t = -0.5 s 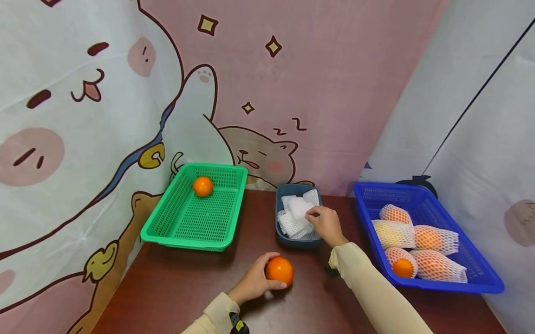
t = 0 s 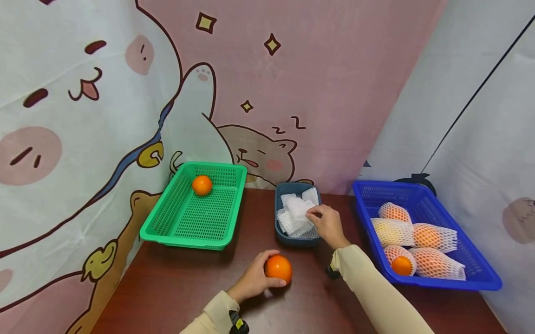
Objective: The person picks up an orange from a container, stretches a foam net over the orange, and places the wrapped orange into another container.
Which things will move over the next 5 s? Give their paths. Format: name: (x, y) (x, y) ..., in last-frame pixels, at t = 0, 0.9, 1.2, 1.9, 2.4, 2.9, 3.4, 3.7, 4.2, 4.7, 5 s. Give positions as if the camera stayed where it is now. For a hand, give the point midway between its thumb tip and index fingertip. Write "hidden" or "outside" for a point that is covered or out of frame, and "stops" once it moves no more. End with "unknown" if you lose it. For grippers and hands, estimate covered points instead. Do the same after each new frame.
orange: (278, 269) (274, 273) (274, 273) (274, 273) (274, 273) (274, 273) (274, 273) (274, 273) (274, 273) (274, 270) (274, 258)
white foam net: (299, 209) (287, 222) (290, 225) (292, 229) (291, 240) (292, 243) (295, 242) (296, 242) (299, 236) stops
left hand: (288, 267) (301, 237) (300, 230) (286, 229) (300, 235) (302, 236) (294, 238) (295, 241) (281, 250) (283, 268) (283, 255)
right hand: (312, 214) (308, 223) (303, 228) (315, 229) (302, 235) (299, 237) (303, 238) (307, 238) (314, 235) stops

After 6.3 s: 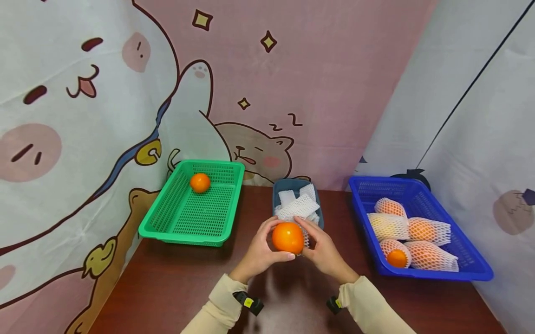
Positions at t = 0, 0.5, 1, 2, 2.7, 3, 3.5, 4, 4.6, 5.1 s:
orange: (288, 239) (282, 238) (283, 239) (283, 237) (275, 232) (278, 230) (280, 231) (278, 226) (279, 228) (286, 231)
white foam net: (304, 238) (298, 236) (299, 236) (291, 225) (284, 223) (285, 221) (285, 220) (282, 223) (281, 226) (286, 231)
left hand: (295, 237) (290, 235) (291, 236) (287, 234) (282, 230) (281, 227) (283, 228) (280, 225) (280, 224) (281, 229)
right hand: (300, 234) (300, 233) (302, 232) (305, 232) (295, 241) (298, 238) (303, 238) (296, 245) (299, 234) (304, 231)

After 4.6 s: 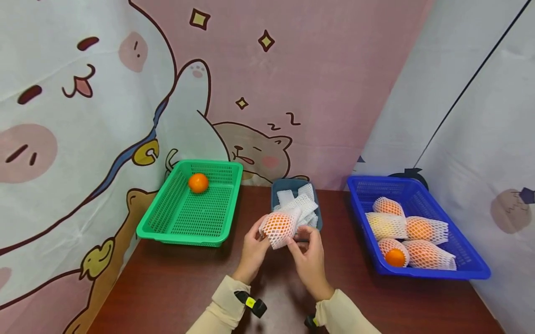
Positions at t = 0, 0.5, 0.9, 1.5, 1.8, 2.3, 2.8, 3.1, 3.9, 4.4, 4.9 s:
orange: (278, 228) (284, 231) (283, 231) (282, 232) (280, 231) (281, 230) (285, 239) (287, 240) (290, 238) (290, 240) (294, 241)
white foam net: (280, 226) (284, 231) (285, 230) (282, 230) (281, 229) (280, 231) (283, 240) (285, 240) (289, 238) stops
left hand: (278, 224) (280, 229) (279, 226) (283, 229) (283, 228) (279, 228) (283, 234) (286, 235) (286, 234) (287, 236) (252, 234)
right hand: (298, 234) (303, 231) (300, 230) (292, 235) (290, 238) (285, 245) (312, 223) (301, 235) (307, 233) (301, 238) (306, 239)

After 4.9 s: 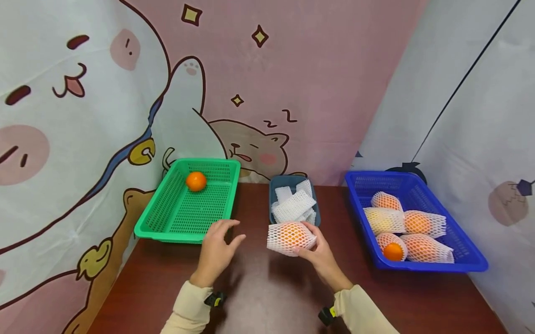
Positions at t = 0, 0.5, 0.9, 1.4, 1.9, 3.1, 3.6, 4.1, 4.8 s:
orange: (292, 238) (293, 238) (296, 237) (298, 244) (313, 236) (384, 185) (375, 188) (366, 191) (364, 196)
white foam net: (290, 238) (291, 238) (295, 237) (295, 245) (311, 237) (380, 185) (373, 188) (364, 190) (362, 196)
left hand: (250, 231) (228, 236) stops
right hand: (303, 236) (305, 236) (307, 236) (311, 242) (326, 234) (394, 179) (381, 186) (369, 190) (366, 197)

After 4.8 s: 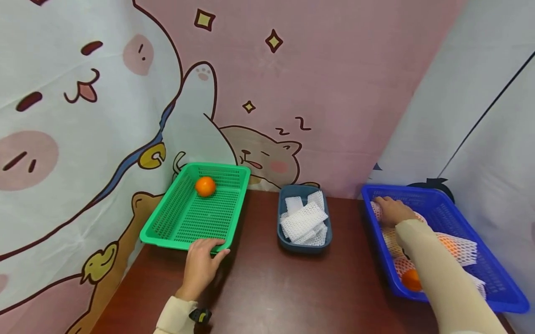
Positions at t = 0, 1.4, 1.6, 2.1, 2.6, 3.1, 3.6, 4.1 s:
right hand: (382, 211) (338, 190) (316, 206) (300, 228) (301, 230) (303, 231) (305, 227) unknown

